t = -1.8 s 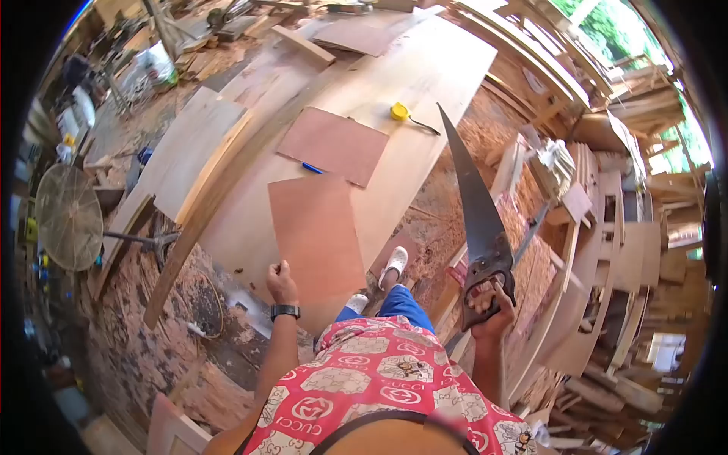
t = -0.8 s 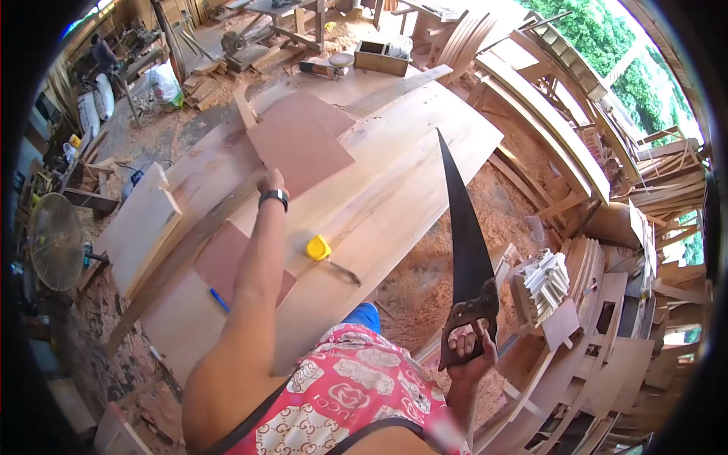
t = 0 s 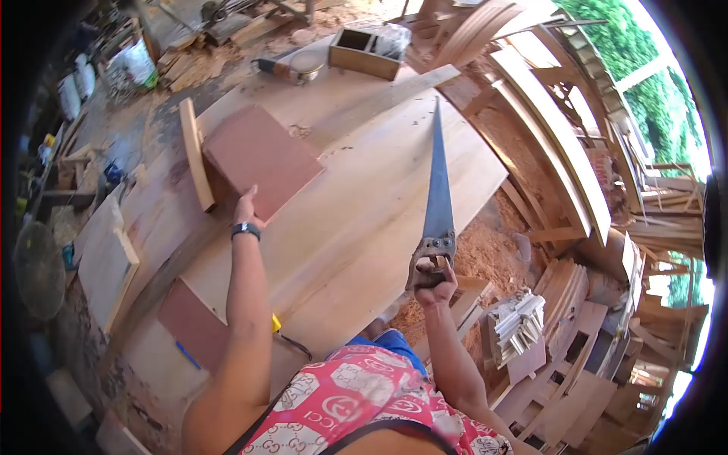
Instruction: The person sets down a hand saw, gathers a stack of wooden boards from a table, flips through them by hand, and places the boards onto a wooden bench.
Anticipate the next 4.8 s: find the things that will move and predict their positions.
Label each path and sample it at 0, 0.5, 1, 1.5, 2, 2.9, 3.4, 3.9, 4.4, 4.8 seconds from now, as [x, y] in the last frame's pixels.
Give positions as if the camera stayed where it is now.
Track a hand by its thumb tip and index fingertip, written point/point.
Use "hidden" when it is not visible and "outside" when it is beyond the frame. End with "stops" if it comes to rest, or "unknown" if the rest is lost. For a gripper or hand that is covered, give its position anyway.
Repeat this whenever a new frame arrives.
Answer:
hand saw: [438, 216] [420, 199] [425, 195] stops
reddish-brown plywood board: [262, 162] [282, 177] [356, 247] hidden hidden hidden hidden hidden hidden hidden
stack of reddish-brown plywood boards: [262, 159] [282, 177] [354, 241] [330, 250] [315, 262] stops
left hand: [257, 185]/[261, 190] [276, 209]/[271, 210] [353, 291]/[350, 282] [339, 296]/[329, 280] [315, 271]/[298, 259] [316, 279]/[300, 255] [318, 277]/[297, 254] [316, 279]/[297, 255] [317, 280]/[301, 255] [318, 279]/[295, 256]
right hand: [449, 263]/[439, 256] [398, 227]/[384, 231] [380, 224]/[372, 218] [344, 261]/[350, 234] [318, 260]/[315, 235] [318, 256]/[307, 233] [308, 275]/[295, 251] [305, 279]/[295, 254] [308, 274]/[300, 251] [319, 262]/[311, 240]

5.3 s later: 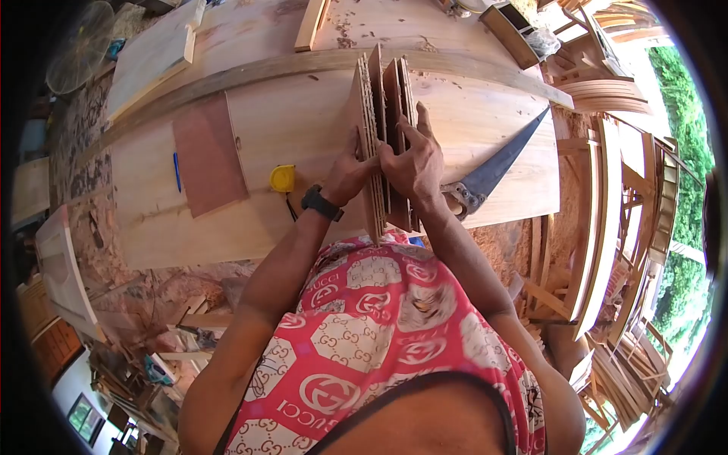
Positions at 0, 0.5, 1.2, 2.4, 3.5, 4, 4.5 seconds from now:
left hand: [385, 153]/[365, 128] [386, 159]/[368, 127] [388, 157]/[368, 126] [392, 158]/[381, 130] [386, 157]/[377, 127] stops
right hand: [384, 144]/[403, 118] [400, 143]/[409, 119] [380, 142]/[387, 123] [401, 134]/[399, 118] [395, 141]/[400, 122] [401, 140]/[400, 118] [387, 143]/[392, 125]

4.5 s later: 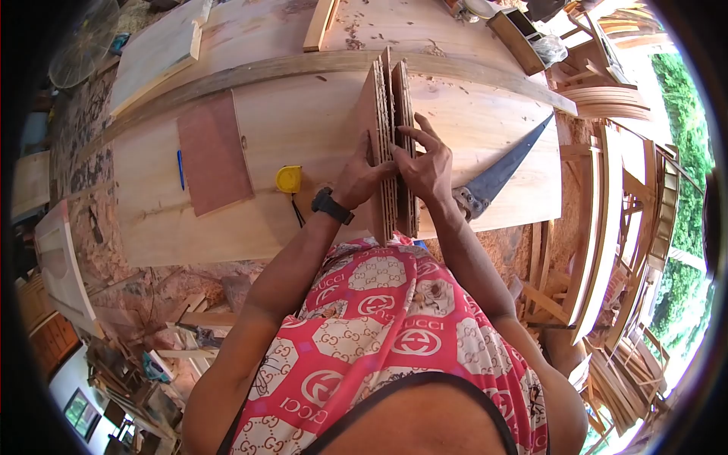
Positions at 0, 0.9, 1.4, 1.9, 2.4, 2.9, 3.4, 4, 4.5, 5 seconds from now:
stack of reddish-brown plywood boards: [388, 148] [390, 148] [389, 148] [397, 145] [399, 150] [403, 150] [410, 110] [395, 138] [397, 130] [469, 196]
left hand: [394, 160]/[383, 132] [394, 161]/[383, 132] [398, 164]/[377, 132] [394, 167]/[379, 135] [387, 166]/[381, 147] [378, 189]/[366, 180] [350, 110]/[366, 102] [360, 162]/[353, 135] [366, 150]/[359, 134] [438, 155]/[433, 140]
right hand: [397, 148]/[402, 129] [398, 150]/[399, 130] [393, 149]/[398, 131] [417, 148]/[419, 130] [390, 155]/[413, 117] [397, 153]/[432, 138] [455, 152]/[466, 124] [414, 169]/[418, 153] [422, 168]/[427, 146] [486, 237]/[504, 215]

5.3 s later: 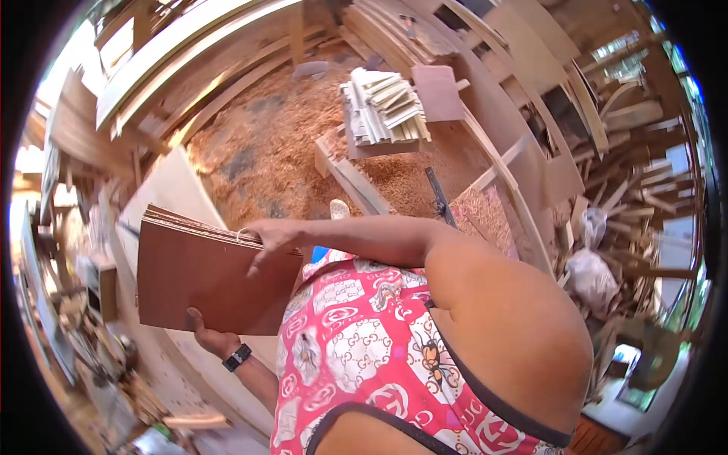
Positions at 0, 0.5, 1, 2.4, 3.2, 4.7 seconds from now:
stack of reddish-brown plywood boards: [210, 275] [293, 146] [337, 112] [342, 2] outside outside
left hand: [188, 309]/[193, 296] [254, 147]/[258, 154] [305, 99]/[302, 117] outside/[312, 3] outside outside
right hand: [256, 277]/[238, 250] [334, 171]/[327, 164] [357, 139]/[360, 136] [332, 15]/[343, 19] outside outside

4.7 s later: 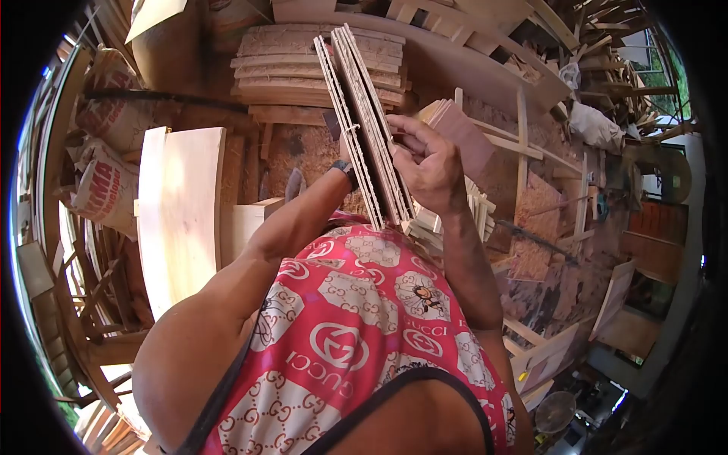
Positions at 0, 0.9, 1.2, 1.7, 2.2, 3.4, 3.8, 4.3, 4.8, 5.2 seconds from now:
stack of reddish-brown plywood boards: [366, 127] [368, 126] [367, 124] [367, 124] [358, 138] [447, 287] [448, 250] [448, 145] [462, 139] [464, 144]
right hand: [393, 146]/[393, 116] [395, 158]/[390, 131] [394, 156]/[388, 130] [390, 162]/[390, 130] [384, 180]/[392, 138] [449, 317]/[451, 309] [454, 284]/[456, 279] [447, 165]/[442, 165] [447, 141]/[444, 142] [447, 140]/[444, 144]

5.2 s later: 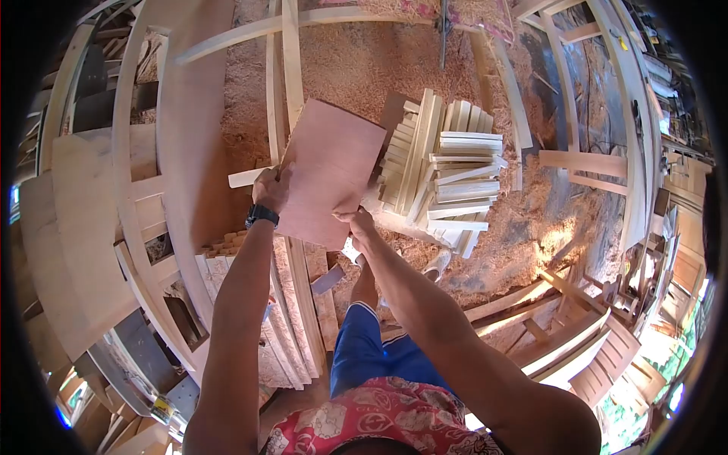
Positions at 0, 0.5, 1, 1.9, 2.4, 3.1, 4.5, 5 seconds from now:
stack of reddish-brown plywood boards: [328, 173] [326, 170] [324, 172] [306, 230] [484, 292] [607, 331] [571, 409] [549, 411]
stack of reddish-brown plywood boards: [328, 173] [328, 173] [324, 172] [306, 230] [481, 291] [604, 328] [568, 411] [545, 415]
left hand: [292, 166]/[282, 175] [290, 162]/[276, 159] [290, 163]/[287, 165] [278, 276]/[283, 258] [412, 341]/[428, 332] [594, 337]/[603, 320] [584, 391]/[581, 393] [567, 393]/[561, 399]
right hand: [334, 215]/[338, 205] [334, 210]/[349, 199] [334, 200]/[335, 199] [353, 285]/[371, 245] [538, 280]/[515, 270] [607, 352]/[605, 335] [563, 412]/[559, 420] [545, 409]/[539, 414]

